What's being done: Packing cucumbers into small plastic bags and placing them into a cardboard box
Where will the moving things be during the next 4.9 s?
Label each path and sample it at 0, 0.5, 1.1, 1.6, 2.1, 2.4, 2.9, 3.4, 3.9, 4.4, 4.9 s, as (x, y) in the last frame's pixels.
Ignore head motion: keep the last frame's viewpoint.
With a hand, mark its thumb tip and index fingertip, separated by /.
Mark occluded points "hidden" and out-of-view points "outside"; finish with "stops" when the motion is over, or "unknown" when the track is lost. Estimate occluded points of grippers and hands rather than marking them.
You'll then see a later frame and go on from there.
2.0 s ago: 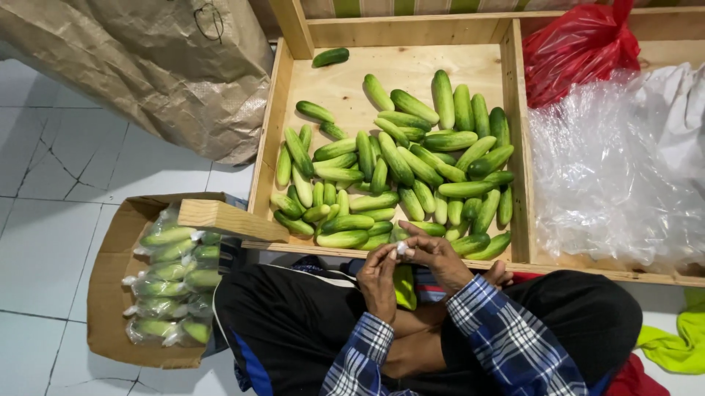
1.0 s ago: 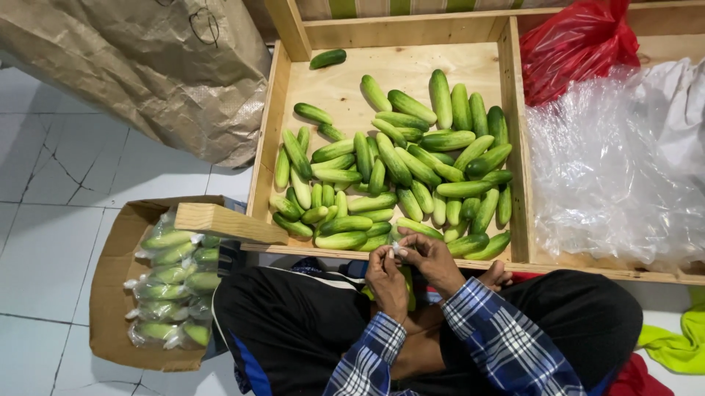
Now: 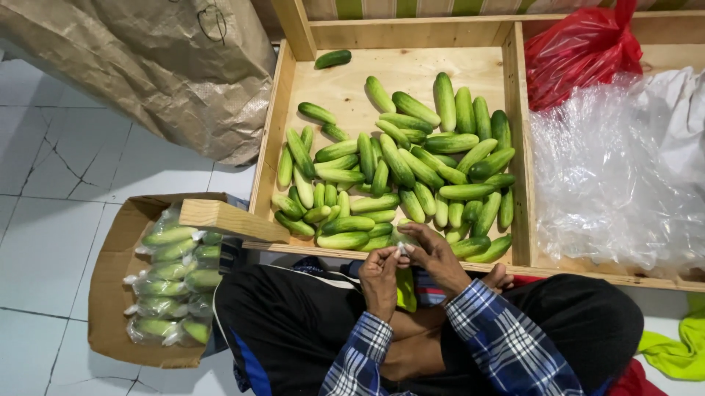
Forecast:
cucumber in knotted clear bag: (403, 242) (402, 242) (399, 239) (396, 249) (393, 258) (323, 290) (169, 319) (211, 306) (202, 313) stops
left hand: (398, 251)/(397, 248) (396, 250)/(398, 250) (390, 247)/(389, 246) (382, 246)/(384, 245) (354, 257)/(355, 258) (267, 290)/(275, 283) (134, 323)/(139, 323) (167, 325)/(170, 325) (171, 326)/(162, 323) (203, 312)/(193, 300) (197, 316)/(195, 302)
right hand: (405, 245)/(402, 224) (407, 242)/(403, 243) (400, 248)/(399, 247) (394, 273)/(392, 229) (403, 266)/(398, 239) (342, 298)/(340, 272) (179, 312)/(185, 296) (227, 302)/(232, 296) (217, 313)/(200, 297) (221, 332)/(235, 322) (204, 343)/(218, 330)

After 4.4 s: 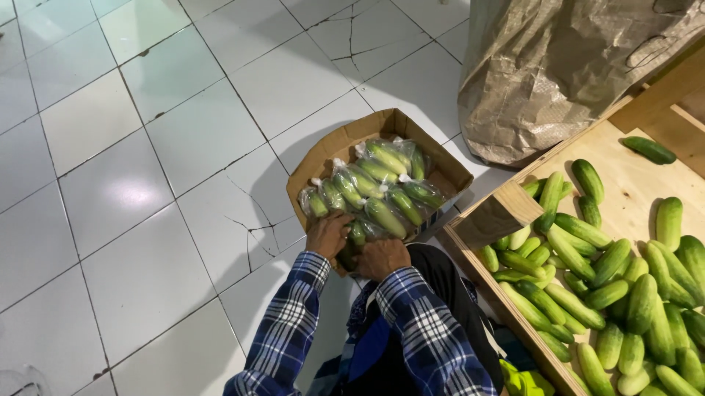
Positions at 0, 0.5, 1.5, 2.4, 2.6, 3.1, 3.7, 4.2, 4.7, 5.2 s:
green cucumber: (542, 303) (542, 303) (542, 303) (542, 303) (542, 303) (570, 294) (593, 330) outside outside outside
small neon yellow-green cloth: (524, 381) (524, 381) (524, 381) (524, 381) (524, 381) (510, 367) (526, 369) outside outside outside
left hand: (351, 229)/(352, 214) (346, 229)/(353, 217) (491, 275)/(499, 266) (537, 313)/(555, 295) (541, 310)/(559, 294) (565, 307)/(574, 287) (594, 301)/(604, 326) (632, 374)/(632, 362) (616, 388)/(626, 379) (615, 387)/(624, 384)
right hand: (361, 262)/(372, 263) (350, 258)/(361, 258) (502, 303)/(511, 285) (542, 311)/(551, 302) (548, 311)/(558, 303) (489, 378)/(517, 375) (527, 378)/(529, 383) outside outside outside

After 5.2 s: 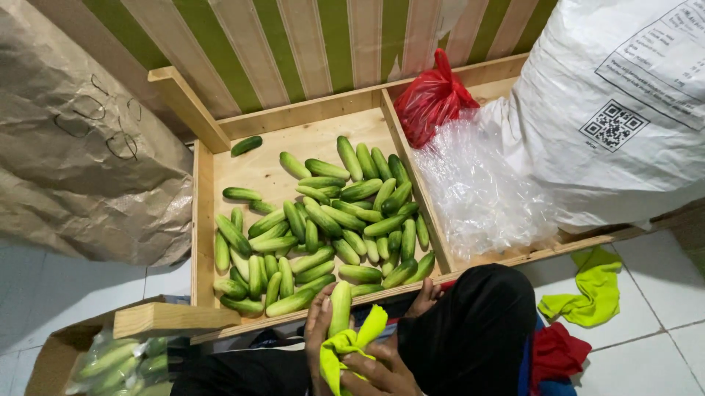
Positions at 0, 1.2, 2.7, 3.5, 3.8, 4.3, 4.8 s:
green cucumber: (339, 315) (359, 330) (339, 311) (349, 324) (338, 326) (306, 303) (363, 278)
small neon yellow-green cloth: (350, 346) (362, 307) (355, 351) (353, 307) (345, 295) (348, 313) hidden
left hand: (325, 302)/(335, 288) (348, 302)/(350, 279) (326, 294)/(336, 297) (334, 305)/(348, 293) (319, 296)/(334, 283) (285, 284)/(296, 275) (356, 255)/(362, 260)
right hand: (348, 382)/(344, 371) (380, 335)/(372, 318) (358, 391)/(350, 359) (363, 338)/(345, 309) (356, 319)/(339, 296) (360, 338)/(349, 322) (404, 273)/(404, 263)

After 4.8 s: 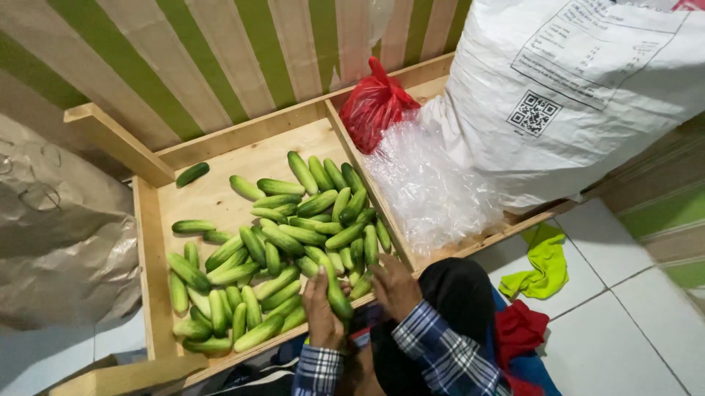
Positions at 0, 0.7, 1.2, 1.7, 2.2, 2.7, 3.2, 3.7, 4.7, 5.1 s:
green cucumber: (334, 288) (428, 204) (433, 193) (375, 203) (314, 268) (276, 304) (243, 330) (260, 319) (326, 293) (321, 276)
small clear plastic bag: hidden hidden hidden (395, 199) (350, 236) (308, 281) (300, 287) (296, 291) (263, 293) (272, 295)
left hand: (322, 268)/(328, 271) (443, 185)/(435, 189) (452, 176)/(440, 179) (393, 188)/(386, 184) (336, 247)/(333, 239) (299, 285)/(293, 280) (255, 299)/(248, 279) (272, 290)/(270, 285) (265, 302)/(266, 302) (289, 313)/(288, 315)
right hand: (372, 277)/(370, 267) (457, 201)/(457, 193) (460, 205)/(459, 191) (431, 222)/(423, 193) (368, 221)/(366, 216) (311, 263)/(309, 255) (314, 258)/(313, 248) (295, 263)/(286, 255) (325, 290)/(313, 286) (307, 295)/(315, 280)

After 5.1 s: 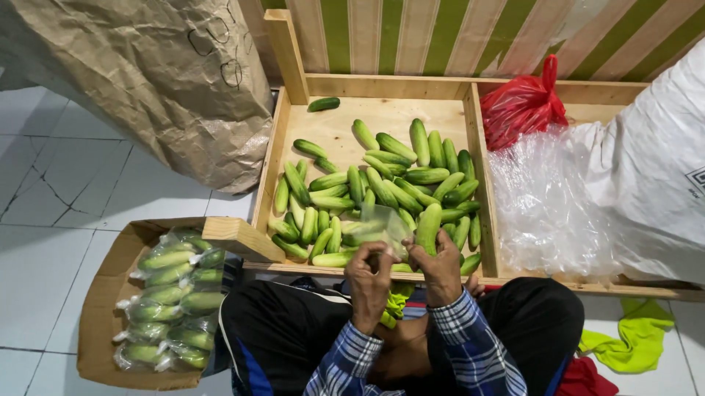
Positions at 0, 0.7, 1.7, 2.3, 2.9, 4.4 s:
green cucumber: (426, 234) (433, 244) (402, 230) (399, 239) (403, 243) (401, 249)
small clear plastic bag: (380, 229) (398, 231) (401, 230) (399, 236) (402, 241) (400, 245)
left hand: (391, 250)/(390, 252) (383, 222)/(386, 215) (398, 220)/(403, 215) (386, 221)/(397, 211) (390, 217)/(398, 225) (385, 229)/(379, 225)
right hand: (408, 244)/(418, 235) (434, 258)/(446, 226) (408, 243)/(420, 242) (419, 241)/(423, 236) (422, 234)/(432, 212) (420, 229)/(420, 225)

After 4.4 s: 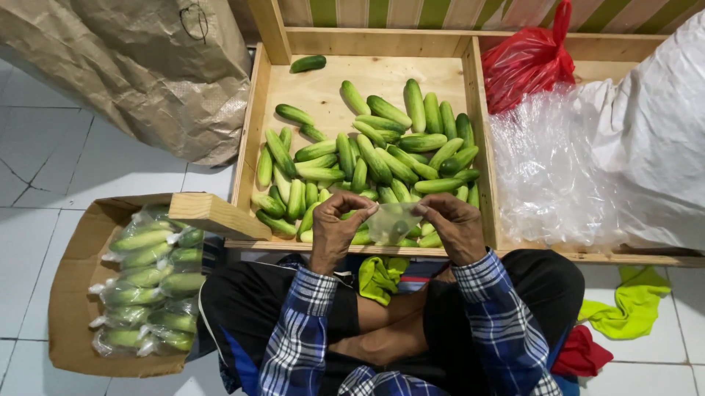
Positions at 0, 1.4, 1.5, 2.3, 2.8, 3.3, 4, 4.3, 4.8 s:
green cucumber: (394, 228) (395, 235) (391, 234) (402, 235) (400, 240) (400, 239) (402, 241) (399, 245) (396, 257)
small clear plastic bag: (393, 223) (396, 230) (392, 230) (403, 232) (400, 237) (402, 235) (403, 237) (401, 242) (399, 252)
left hand: (377, 207)/(370, 202) (402, 210)/(405, 208) (409, 212)/(405, 211) (406, 226)/(411, 218) (403, 222)/(412, 216) (405, 222)/(408, 217) (407, 225)/(407, 217) (411, 227)/(406, 218) (416, 235)/(420, 221)
right hand: (415, 206)/(416, 201) (400, 220)/(406, 192) (399, 222)/(401, 201) (411, 220)/(418, 214) (405, 230)/(412, 220) (412, 225)/(417, 219) (413, 228)/(417, 223) (411, 233)/(417, 224) (413, 241)/(420, 233)

